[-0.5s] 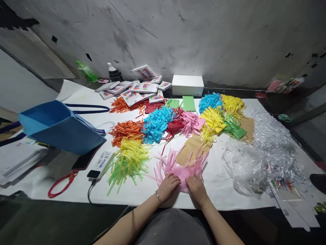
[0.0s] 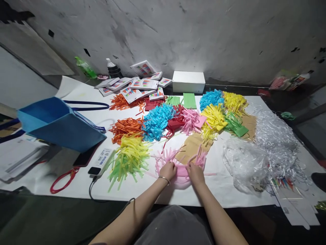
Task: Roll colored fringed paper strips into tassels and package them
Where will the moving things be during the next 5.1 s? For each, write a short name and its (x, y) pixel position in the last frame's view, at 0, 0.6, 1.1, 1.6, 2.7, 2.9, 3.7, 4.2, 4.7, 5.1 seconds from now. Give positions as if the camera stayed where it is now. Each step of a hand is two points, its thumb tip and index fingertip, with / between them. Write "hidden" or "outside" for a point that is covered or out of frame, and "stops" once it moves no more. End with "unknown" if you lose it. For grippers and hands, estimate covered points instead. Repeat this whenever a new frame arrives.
pink fringed paper tassel: (182, 169) (181, 168) (180, 171) (181, 169) (182, 168) (180, 168) (183, 170) (182, 167) (236, 167) (232, 194)
left hand: (175, 166)/(174, 169) (179, 173)/(181, 171) (175, 171)/(174, 173) (178, 171)/(180, 169) (178, 172)/(180, 171) (179, 172)/(179, 174) (178, 173)/(179, 174) (181, 175)/(181, 177) (187, 174)/(188, 174) (247, 186)/(238, 188)
right hand: (188, 165)/(189, 167) (183, 174)/(182, 172) (187, 172)/(187, 172) (183, 173)/(183, 174) (182, 172)/(183, 174) (180, 174)/(180, 174) (189, 171)/(188, 170) (184, 170)/(182, 172) (249, 173)/(245, 170) (245, 188)/(239, 188)

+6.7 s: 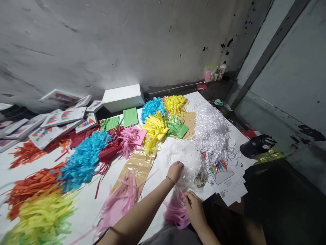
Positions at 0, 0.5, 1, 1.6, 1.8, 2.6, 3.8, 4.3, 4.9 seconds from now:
pink fringed paper tassel: (177, 212) (158, 218) (126, 239) outside outside outside outside stops
pink fringed paper tassel: (118, 206) (118, 206) (118, 206) (118, 206) (118, 206) (99, 204) (120, 219) (113, 224) (130, 216)
left hand: (183, 167)/(185, 168) (142, 200)/(143, 194) (97, 226)/(105, 215) outside/(83, 239) outside outside (102, 241)/(110, 232) outside/(95, 226) (115, 244)/(120, 222)
right hand: (184, 194)/(182, 200) (147, 203)/(146, 211) (103, 230)/(101, 240) outside outside (102, 201)/(101, 204) (127, 230)/(125, 225) (125, 231)/(124, 231) (144, 212)/(148, 200)

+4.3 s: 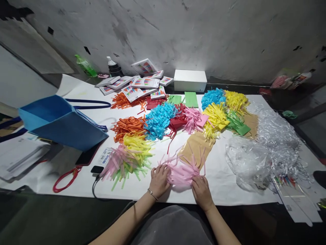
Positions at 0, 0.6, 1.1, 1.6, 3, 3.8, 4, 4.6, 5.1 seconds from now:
pink fringed paper tassel: (181, 175) (192, 176) (184, 172) (186, 171) (180, 169) (186, 172) (186, 172) (185, 171) (185, 174)
left hand: (169, 181)/(171, 169) (181, 189)/(186, 176) (175, 177)/(178, 176) (181, 179)/(183, 176) (168, 167)/(170, 160) (182, 173)/(181, 174) (181, 169)/(179, 171) (184, 173)/(185, 174) (180, 174)/(180, 175)
right hand: (193, 184)/(190, 184) (212, 178)/(215, 171) (192, 178)/(190, 178) (191, 170)/(190, 173) (188, 177)/(185, 173) (192, 174)/(191, 175) (193, 168)/(193, 169) (186, 174)/(186, 173) (192, 175)/(191, 176)

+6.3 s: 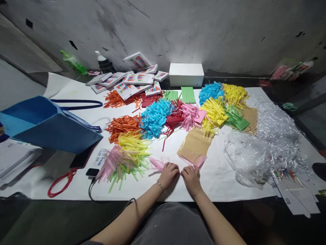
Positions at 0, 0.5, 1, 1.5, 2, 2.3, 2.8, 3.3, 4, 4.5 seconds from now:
pink fringed paper tassel: (180, 171) (184, 173) (184, 171) (190, 185) (219, 184) (233, 186) (248, 185) (252, 183) (257, 185) (244, 186)
left hand: (179, 172)/(180, 173) (178, 171)/(178, 172) (183, 172)/(184, 175) (196, 174)/(193, 178) (226, 180)/(220, 181) (238, 172)/(233, 173) (254, 172)/(249, 174) (255, 169)/(248, 172) (246, 158)/(242, 158) (239, 167)/(234, 172)
right hand: (181, 173)/(181, 174) (191, 171)/(190, 173) (186, 174)/(185, 172) (197, 174)/(193, 174) (229, 177)/(223, 177) (237, 174)/(233, 171) (250, 175)/(246, 173) (255, 174)/(249, 176) (264, 174)/(255, 175) (240, 172)/(235, 176)

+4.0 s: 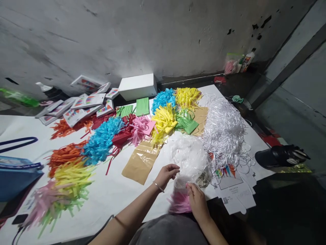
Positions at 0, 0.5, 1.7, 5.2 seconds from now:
pink fringed paper tassel: (180, 201) (155, 208) (119, 223) (59, 174)
left hand: (180, 170)/(179, 170) (135, 195)/(140, 198) (84, 219)/(93, 220) unknown
right hand: (189, 186)/(185, 187) (142, 198)/(140, 203) (92, 221)/(92, 225) (111, 144)/(112, 147)

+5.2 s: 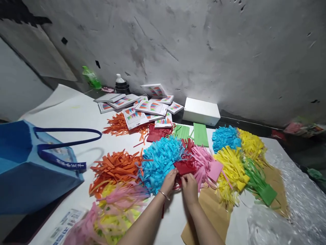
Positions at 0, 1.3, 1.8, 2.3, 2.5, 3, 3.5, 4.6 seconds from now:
red fringed paper sheet: (185, 167) (187, 168) (185, 167) (185, 168) (185, 170) (189, 168) (196, 175) outside
right hand: (183, 175)/(181, 179) (191, 176)/(192, 171) (185, 176)/(184, 173) (186, 176)/(187, 181) (191, 177)/(193, 175) (191, 179)/(190, 171) (212, 188)/(213, 178) outside

